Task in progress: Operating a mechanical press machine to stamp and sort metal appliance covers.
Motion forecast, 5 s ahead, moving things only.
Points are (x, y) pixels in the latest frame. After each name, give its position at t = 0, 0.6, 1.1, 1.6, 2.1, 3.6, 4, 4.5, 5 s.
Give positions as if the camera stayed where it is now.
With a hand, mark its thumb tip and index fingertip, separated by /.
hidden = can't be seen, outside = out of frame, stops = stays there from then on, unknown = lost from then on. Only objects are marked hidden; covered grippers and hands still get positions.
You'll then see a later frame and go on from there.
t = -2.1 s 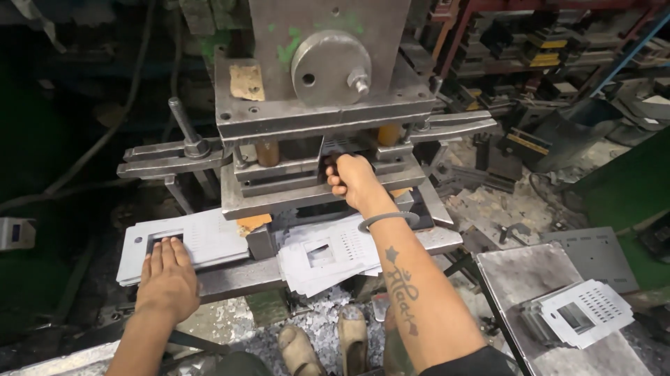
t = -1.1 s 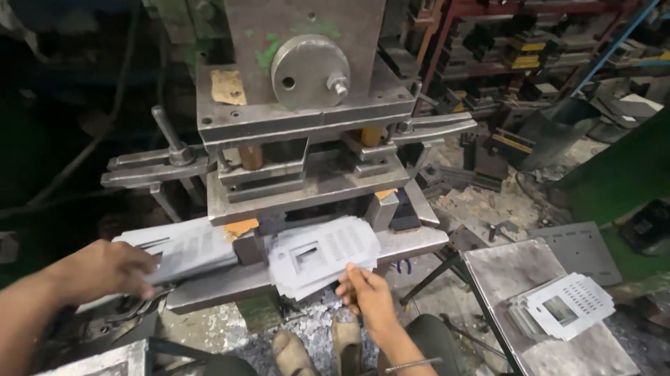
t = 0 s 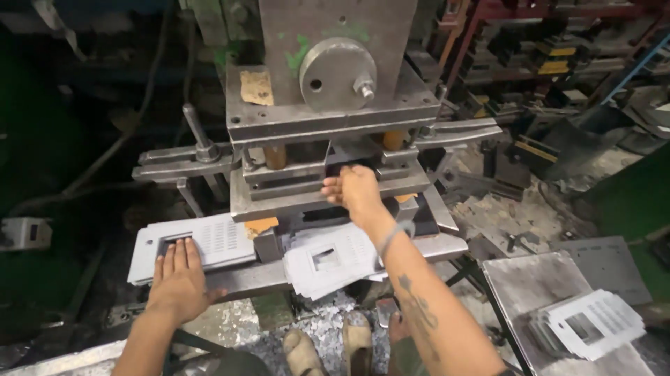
slotted grey metal cover: (353, 159) (353, 161) (353, 159) (350, 163) (347, 232) (340, 256) stops
slotted grey metal cover: (194, 245) (194, 245) (194, 245) (194, 245) (192, 245) (354, 160) (355, 159) (354, 159) (353, 167)
left hand: (223, 290)/(184, 242) (223, 290)/(186, 244) (213, 289)/(186, 242) (211, 276)/(187, 243) (174, 280)/(183, 255) (222, 295)/(181, 247) (223, 296)/(181, 248) (220, 295)/(182, 248) (201, 279)/(178, 247)
right hand: (345, 170)/(339, 173) (348, 171)/(338, 168) (348, 171)/(338, 167) (346, 171)/(334, 164) (375, 255)/(369, 256) (351, 167)/(340, 169) (351, 173)/(342, 167) (348, 171)/(341, 168) (353, 174)/(342, 164)

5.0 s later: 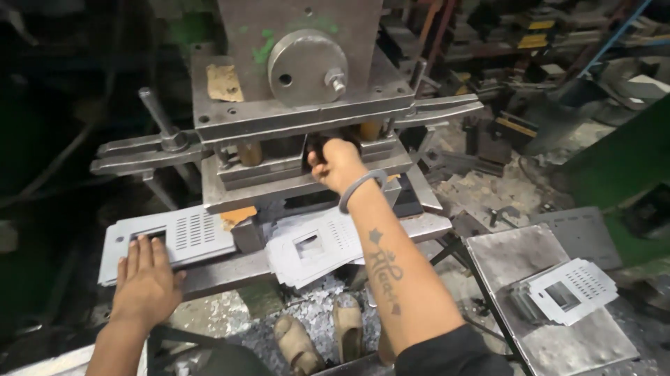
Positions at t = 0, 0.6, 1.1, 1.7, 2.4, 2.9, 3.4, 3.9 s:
slotted grey metal cover: (330, 148) (320, 243) stops
slotted grey metal cover: (170, 240) (157, 248) (240, 300) (307, 160) (335, 140) (332, 139) stops
left hand: (179, 273)/(151, 243) (135, 289)/(138, 260) (260, 356)/(242, 332) (199, 244)/(185, 220) (191, 290)/(154, 245) stops
right hand: (330, 156)/(318, 146) (336, 274)/(331, 291) (270, 304)/(262, 309) (311, 152)/(305, 159) (328, 156)/(322, 157) (337, 155)/(325, 150) (333, 142)/(324, 144) (325, 143)/(319, 152)

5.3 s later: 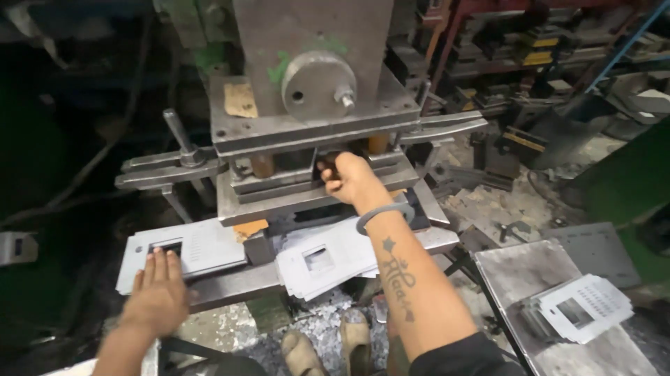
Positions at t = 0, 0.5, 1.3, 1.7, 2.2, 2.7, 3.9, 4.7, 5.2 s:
slotted grey metal cover: (340, 160) (330, 255) (319, 258) (319, 258) (319, 258) (319, 258) hidden hidden hidden
slotted grey metal cover: (183, 252) (177, 252) (333, 221) (339, 151) (339, 155) (340, 154) (328, 252) stops
slotted grey metal cover: hidden hidden (182, 251) (182, 251) (182, 251) (182, 251) (184, 247) (318, 252) (341, 153)
left hand: (192, 290)/(170, 252) (159, 280)/(164, 262) (213, 267)/(180, 236) (213, 292)/(171, 250) (212, 296)/(172, 252) (209, 298)/(173, 254) (162, 279)/(170, 263) (228, 304)/(212, 261) (220, 299)/(172, 251)
right hand: (331, 160)/(324, 157) (355, 272)/(348, 281) (342, 244)/(337, 225) (325, 182)/(318, 177) (337, 168)/(329, 163) (330, 166)/(324, 165) (355, 281)/(346, 300) (338, 268)/(336, 258) (333, 179)/(327, 173)

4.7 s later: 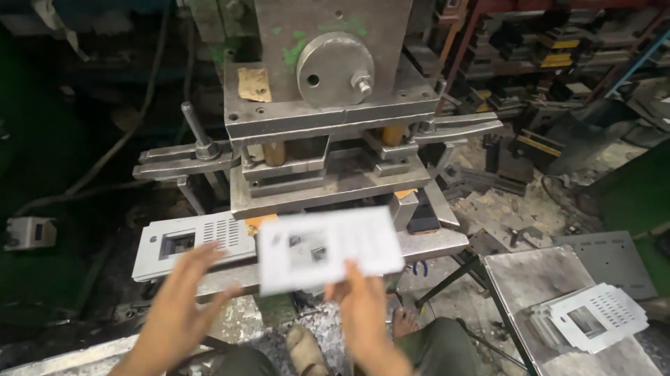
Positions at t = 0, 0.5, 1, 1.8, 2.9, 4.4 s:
slotted grey metal cover: (330, 249) (356, 150) (355, 150) (355, 156) (340, 248) (340, 248)
slotted grey metal cover: (196, 241) (196, 241) (196, 241) (196, 241) (250, 302) (356, 152)
left hand: (240, 294)/(226, 251) (231, 290)/(187, 240) (233, 293)/(188, 244) (227, 295)/(187, 243) (254, 350)/(242, 329) (234, 289)/(195, 238)
right hand: (349, 265)/(348, 255) (348, 176)/(342, 170) (350, 166)/(341, 159) (350, 167)/(337, 162) (284, 330)/(272, 328) (346, 162)/(338, 163)

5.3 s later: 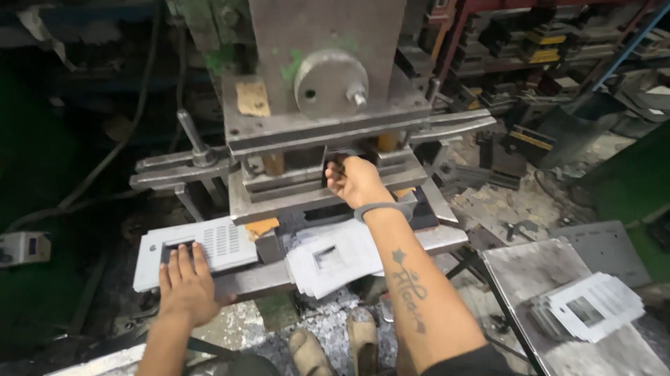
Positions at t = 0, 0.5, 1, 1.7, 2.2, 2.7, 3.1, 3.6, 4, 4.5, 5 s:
slotted grey metal cover: (349, 161) (343, 249) (337, 251) (337, 251) (337, 251) (337, 251) (337, 251) (337, 251) (337, 251) (337, 251) hidden
slotted grey metal cover: (197, 249) (193, 248) (283, 316) (331, 166) (340, 156) (349, 154) (348, 156) (347, 156) (349, 159) (339, 207) (337, 254)
slotted grey metal cover: hidden hidden (196, 246) (196, 246) (196, 246) (196, 246) (196, 246) (196, 246) (196, 246) (196, 245) (211, 321)
left hand: (233, 295)/(191, 246) (179, 273)/(182, 253) (266, 371)/(280, 337) (236, 292)/(193, 239) (237, 293)/(194, 240) (239, 294)/(192, 243) (239, 295)/(193, 243) (240, 294)/(194, 242) (240, 294)/(193, 243) (191, 280)/(194, 251) (193, 353)/(205, 330)
right hand: (339, 158)/(332, 163) (371, 271)/(359, 282) (298, 334)/(295, 321) (332, 179)/(324, 177) (345, 162)/(337, 161) (343, 166)/(340, 161) (345, 169)/(335, 163) (342, 165)/(334, 163) (343, 168)/(334, 163) (362, 231)/(359, 236) (306, 341)/(298, 345)

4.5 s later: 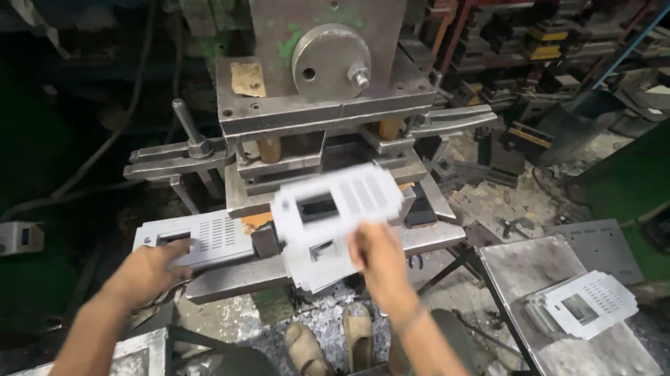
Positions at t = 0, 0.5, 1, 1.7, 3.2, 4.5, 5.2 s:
slotted grey metal cover: (337, 203) (334, 250) (334, 250) (334, 250) (334, 250) hidden hidden
slotted grey metal cover: (192, 239) (206, 316) (332, 203) (348, 151) (328, 177) (337, 250) (337, 250)
slotted grey metal cover: hidden (191, 243) (191, 243) (191, 243) (191, 243) (174, 307) (333, 171)
left hand: (185, 274)/(189, 246) (188, 348)/(200, 324) (231, 255)/(214, 226) (231, 278)/(191, 233) (217, 276)/(186, 233) (172, 339)/(166, 337) (231, 268)/(196, 230)
right hand: (360, 227)/(356, 232) (302, 336)/(293, 340) (352, 211)/(347, 216) (340, 159)/(328, 161) (344, 198)/(337, 208) (326, 356)/(317, 364) (349, 175)/(343, 180)

